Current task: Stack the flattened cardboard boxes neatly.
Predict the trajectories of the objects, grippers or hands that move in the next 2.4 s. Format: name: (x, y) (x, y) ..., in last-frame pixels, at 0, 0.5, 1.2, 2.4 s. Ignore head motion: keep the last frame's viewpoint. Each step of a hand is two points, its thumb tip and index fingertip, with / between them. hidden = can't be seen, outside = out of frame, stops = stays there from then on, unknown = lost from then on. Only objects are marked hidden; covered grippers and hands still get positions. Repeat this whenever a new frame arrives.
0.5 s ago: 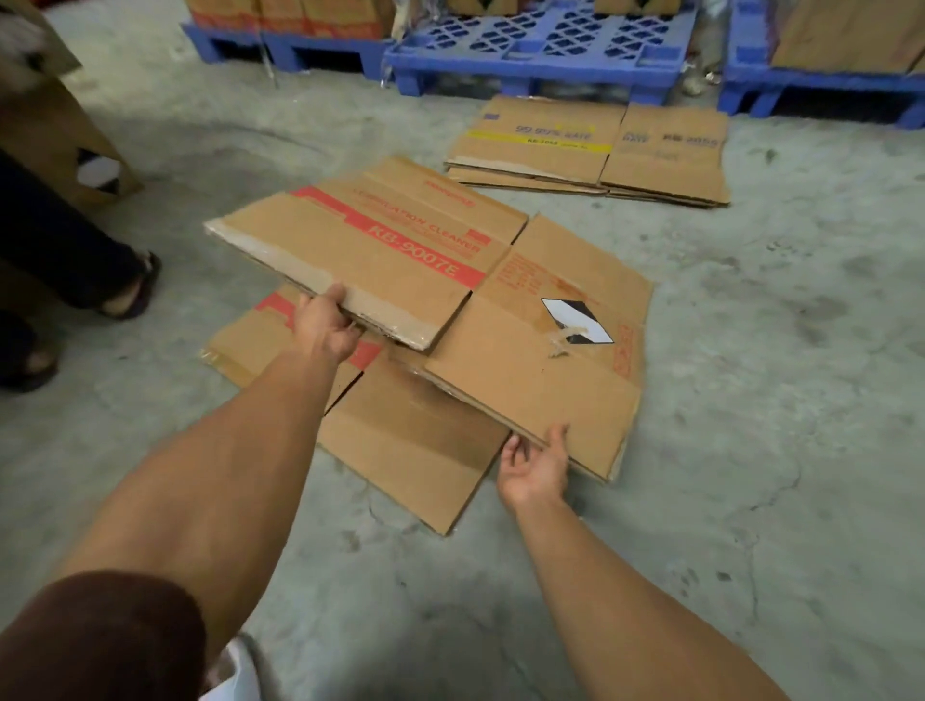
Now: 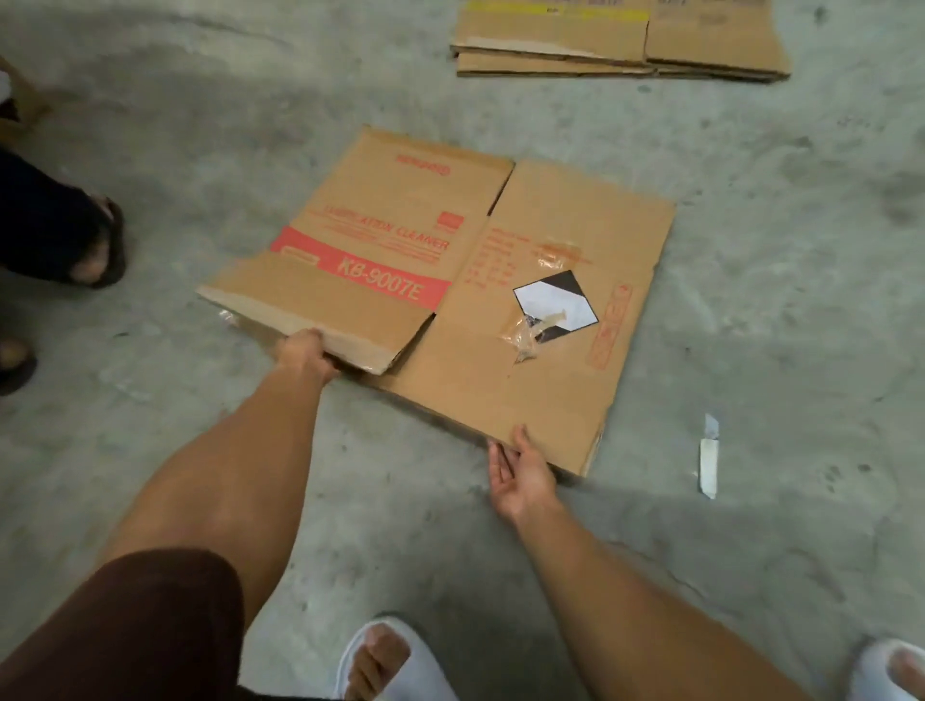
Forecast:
flattened cardboard box with red stripe: (455, 296) (453, 266) (555, 163) outside
left hand: (318, 334)/(313, 331) (351, 322)/(347, 328) (441, 201)/(435, 198) outside
right hand: (507, 424)/(504, 425) (554, 377)/(552, 396) (693, 201)/(673, 221) outside

